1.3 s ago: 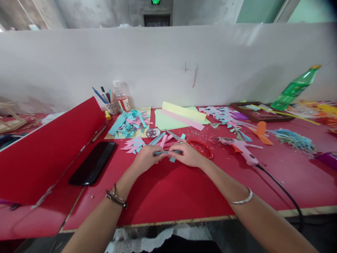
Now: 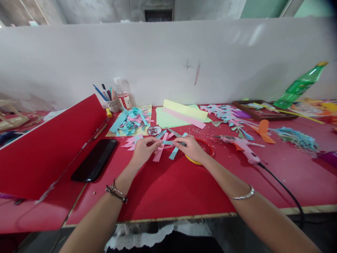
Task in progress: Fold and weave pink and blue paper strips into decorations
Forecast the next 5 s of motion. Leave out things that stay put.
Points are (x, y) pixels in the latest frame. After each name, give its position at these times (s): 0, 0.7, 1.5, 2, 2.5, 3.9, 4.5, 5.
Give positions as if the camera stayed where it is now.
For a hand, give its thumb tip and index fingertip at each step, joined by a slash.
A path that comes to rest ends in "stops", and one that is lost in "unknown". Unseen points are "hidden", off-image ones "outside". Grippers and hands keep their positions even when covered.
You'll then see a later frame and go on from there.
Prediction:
light blue paper strip: (167, 143) (166, 139) (168, 132) (169, 132) (168, 132) (152, 150) (154, 152) (152, 142)
left hand: (162, 142)/(162, 147) (155, 137)/(155, 142) (150, 134)/(150, 138) (151, 135)/(150, 139) (151, 135)/(150, 141) (156, 135)/(160, 140) (156, 137)/(159, 138) (151, 138)/(150, 140)
right hand: (172, 143)/(172, 148) (177, 140)/(177, 143) (187, 128)/(185, 136) (187, 128)/(188, 137) (188, 129)/(189, 137) (168, 150)/(162, 148) (163, 155)/(163, 152) (165, 153)/(162, 150)

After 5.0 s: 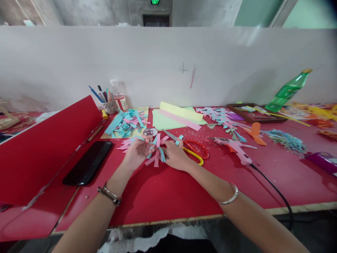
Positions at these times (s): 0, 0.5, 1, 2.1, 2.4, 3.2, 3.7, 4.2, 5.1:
light blue paper strip: (147, 144) (154, 144) (156, 128) (162, 134) (159, 136) (165, 135) stops
pink paper strip: (157, 150) (169, 144) (176, 139) (185, 142) (178, 145) (173, 154) (173, 151) (172, 152) (173, 159)
left hand: (146, 140)/(146, 142) (155, 144)/(154, 135) (150, 139)/(147, 144) (154, 142)/(148, 149) (154, 142)/(151, 148) (156, 142)/(156, 142) (157, 142)/(156, 139) (157, 142)/(158, 144) (159, 141)/(157, 148)
right hand: (161, 155)/(158, 152) (168, 141)/(168, 135) (176, 134)/(176, 137) (180, 132)/(179, 136) (176, 139)/(176, 143) (170, 139)/(165, 147) (168, 139)/(166, 146) (167, 141)/(166, 151) (162, 147)/(163, 157)

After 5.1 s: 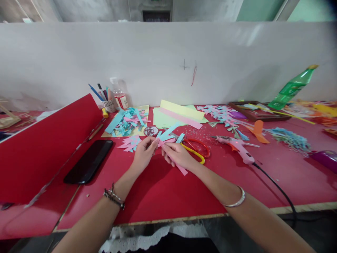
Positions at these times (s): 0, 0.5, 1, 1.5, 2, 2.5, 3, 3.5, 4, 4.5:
light blue paper strip: (168, 133) (171, 139) (173, 141) (176, 141) (173, 142) (173, 139) (174, 137) (175, 137) stops
pink paper strip: (173, 158) (177, 169) (178, 175) (178, 178) (177, 175) (177, 171) (174, 169) stops
left hand: (159, 140)/(158, 147) (165, 145)/(164, 151) (168, 150)/(166, 154) (169, 152)/(168, 155) (168, 149)/(166, 153) (167, 148)/(163, 153) (165, 145)/(166, 150) (161, 143)/(163, 147) stops
right hand: (162, 146)/(164, 155) (167, 139)/(170, 149) (166, 141)/(165, 143) (167, 145)/(162, 147) (172, 137)/(168, 137) (168, 144)/(166, 146) (168, 142)/(167, 146) (166, 144)/(166, 148) (171, 138)/(169, 142) (177, 132)/(176, 135)

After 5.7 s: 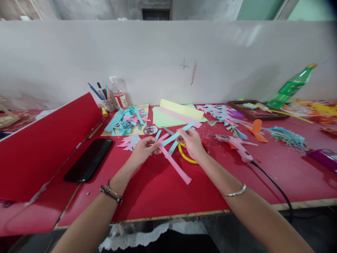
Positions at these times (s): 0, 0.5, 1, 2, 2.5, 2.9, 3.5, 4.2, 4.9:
light blue paper strip: (177, 134) (177, 134) (177, 134) (169, 146) (169, 144) (165, 142) (166, 171) (175, 152) (162, 137)
pink paper strip: (175, 165) (178, 164) (168, 166) (147, 170) (149, 170) (145, 165) (140, 166) (141, 161) (136, 158)
pink paper strip: hidden hidden hidden (163, 137) (163, 137) (163, 137) (163, 137) (172, 135) (175, 128)
left hand: (162, 143)/(158, 146) (164, 147)/(163, 144) (161, 144)/(161, 143) (164, 149)/(165, 146) (161, 141)/(160, 151) (155, 136)/(156, 146) (150, 143)/(146, 154) (156, 141)/(157, 149) (143, 134)/(148, 130)
right hand: (178, 130)/(179, 133) (178, 130)/(179, 133) (186, 126)/(189, 123) (165, 146)/(163, 152) (166, 144)/(165, 149) (171, 139)/(168, 146) (171, 138)/(167, 136) (180, 128)/(179, 129) (183, 129)/(182, 130)

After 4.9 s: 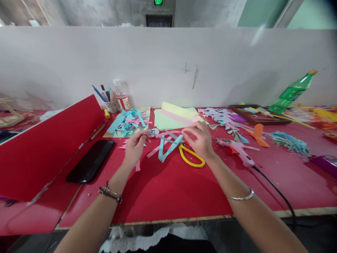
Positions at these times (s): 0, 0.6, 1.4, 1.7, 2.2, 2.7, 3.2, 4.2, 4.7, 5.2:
light blue paper strip: (164, 139) (163, 138) (163, 142) (162, 141) (161, 141) (159, 139) (159, 139) (163, 147) (169, 156) (171, 152)
pink paper strip: (138, 160) (140, 160) (140, 160) (139, 159) (139, 158) (139, 158) (138, 158) (144, 165) (144, 165) (140, 163)
pink paper strip: (177, 131) (177, 132) (175, 134) (175, 133) (175, 132) (175, 134) (175, 134) (167, 132) (169, 136) (166, 138)
left hand: (145, 136)/(151, 132) (145, 137)/(152, 134) (145, 136)/(150, 133) (144, 135)/(148, 132) (141, 135)/(146, 131) (140, 135)/(143, 131) (139, 134)/(143, 131) (156, 143)/(161, 140) (154, 141)/(159, 140) (154, 139)/(158, 140)
right hand: (185, 132)/(184, 133) (182, 135)/(179, 136) (183, 134)/(180, 135) (184, 133)/(182, 135) (185, 132)/(182, 134) (184, 134)/(181, 135) (184, 133)/(181, 135) (168, 150)/(165, 145) (177, 146)/(168, 136) (174, 142)/(169, 145)

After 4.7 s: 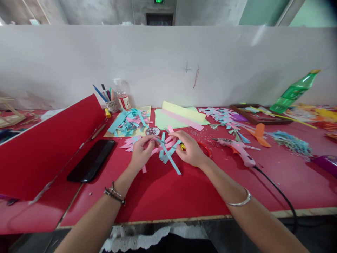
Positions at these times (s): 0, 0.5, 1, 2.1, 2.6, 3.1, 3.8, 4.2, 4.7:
light blue paper strip: (169, 156) (171, 152) (167, 155) (166, 153) (164, 156) (163, 158) (161, 157) (162, 156) (160, 149)
pink paper strip: (144, 164) (141, 163) (160, 167) (153, 180) (156, 181) (158, 183) (153, 184) (152, 190) (151, 183)
pink paper strip: (170, 136) (168, 138) (167, 149) (162, 167) (154, 175) (149, 179) (159, 178) (161, 184) (159, 179)
left hand: (154, 141)/(159, 139) (155, 139)/(158, 140) (158, 146)/(160, 152) (156, 158)/(160, 162) (156, 159)/(158, 166) (155, 160)/(155, 169) (155, 161)/(156, 159) (158, 160)/(157, 159) (158, 153)/(158, 153)
right hand: (178, 146)/(169, 136) (174, 142)/(169, 145) (172, 150)/(159, 146) (167, 151)/(164, 152) (163, 155)/(161, 157) (164, 157)/(160, 159) (164, 159)/(161, 161) (166, 157)/(164, 162) (165, 154)/(161, 156)

